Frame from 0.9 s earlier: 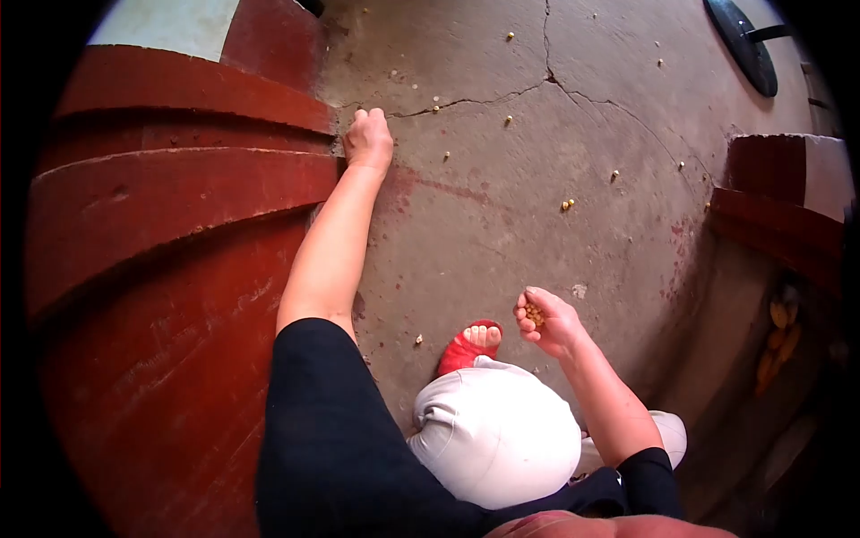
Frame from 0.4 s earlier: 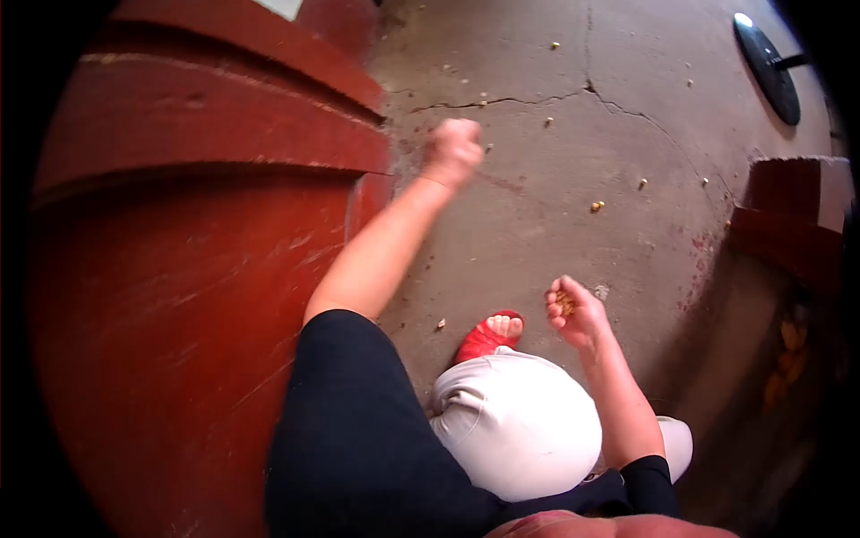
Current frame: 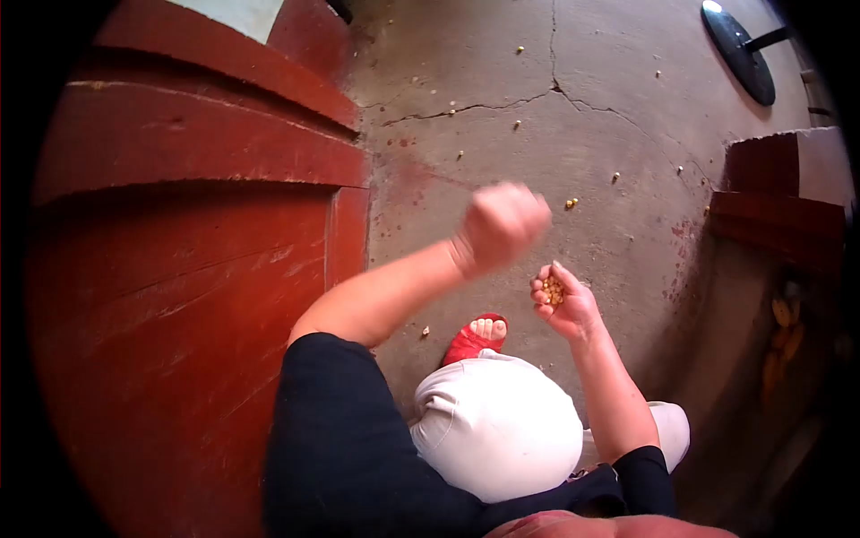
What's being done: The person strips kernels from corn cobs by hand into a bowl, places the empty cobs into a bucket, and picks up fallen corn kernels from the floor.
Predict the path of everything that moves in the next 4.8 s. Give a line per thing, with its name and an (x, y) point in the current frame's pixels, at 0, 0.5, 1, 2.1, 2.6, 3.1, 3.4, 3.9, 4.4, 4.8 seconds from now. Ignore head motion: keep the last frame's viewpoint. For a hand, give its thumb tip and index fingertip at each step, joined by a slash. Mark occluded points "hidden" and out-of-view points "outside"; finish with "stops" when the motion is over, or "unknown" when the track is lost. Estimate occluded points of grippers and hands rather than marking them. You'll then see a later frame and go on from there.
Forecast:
handful of corn kernels: (552, 291) (547, 309) (541, 312) hidden (572, 304) (581, 226) (571, 223) (555, 218) (575, 244) (574, 227)
left hand: (531, 220)/(537, 218) (451, 108)/(453, 104) (463, 152)/(464, 147) (587, 302)/(598, 296) (582, 201)/(586, 198) (575, 211)/(586, 218) (583, 176)/(601, 182) (564, 202)/(571, 212) (584, 226)/(591, 237) (576, 208)/(588, 219)
right hand: (557, 264)/(546, 275) (547, 282)/(538, 295) (541, 286)/(533, 298) (581, 272)/(569, 271) (579, 281)/(567, 290) (603, 214)/(596, 219) (583, 190)/(588, 178) (679, 161)/(683, 161) (711, 207)/(710, 208) (641, 206)/(642, 202)

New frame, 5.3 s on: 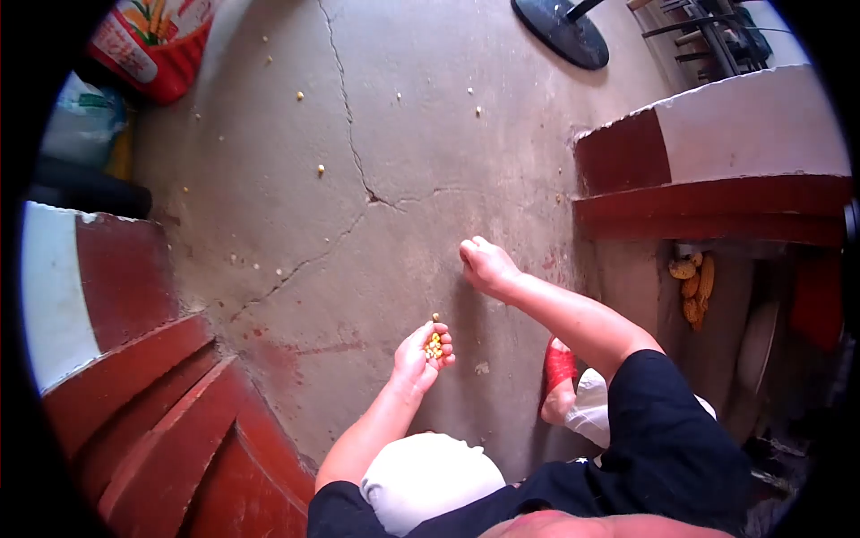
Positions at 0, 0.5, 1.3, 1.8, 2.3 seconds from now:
handful of corn kernels: (433, 347) (323, 325) (275, 298) (283, 254) (312, 238)
left hand: (429, 321)/(442, 327) (311, 284)/(327, 292) (269, 258)/(288, 273) (274, 226)/(289, 232) (302, 215)/(315, 217)
right hand: (469, 260)/(467, 256) (485, 216)/(483, 210) (482, 112)/(489, 109) (402, 91)/(404, 87) (294, 36)/(296, 35)

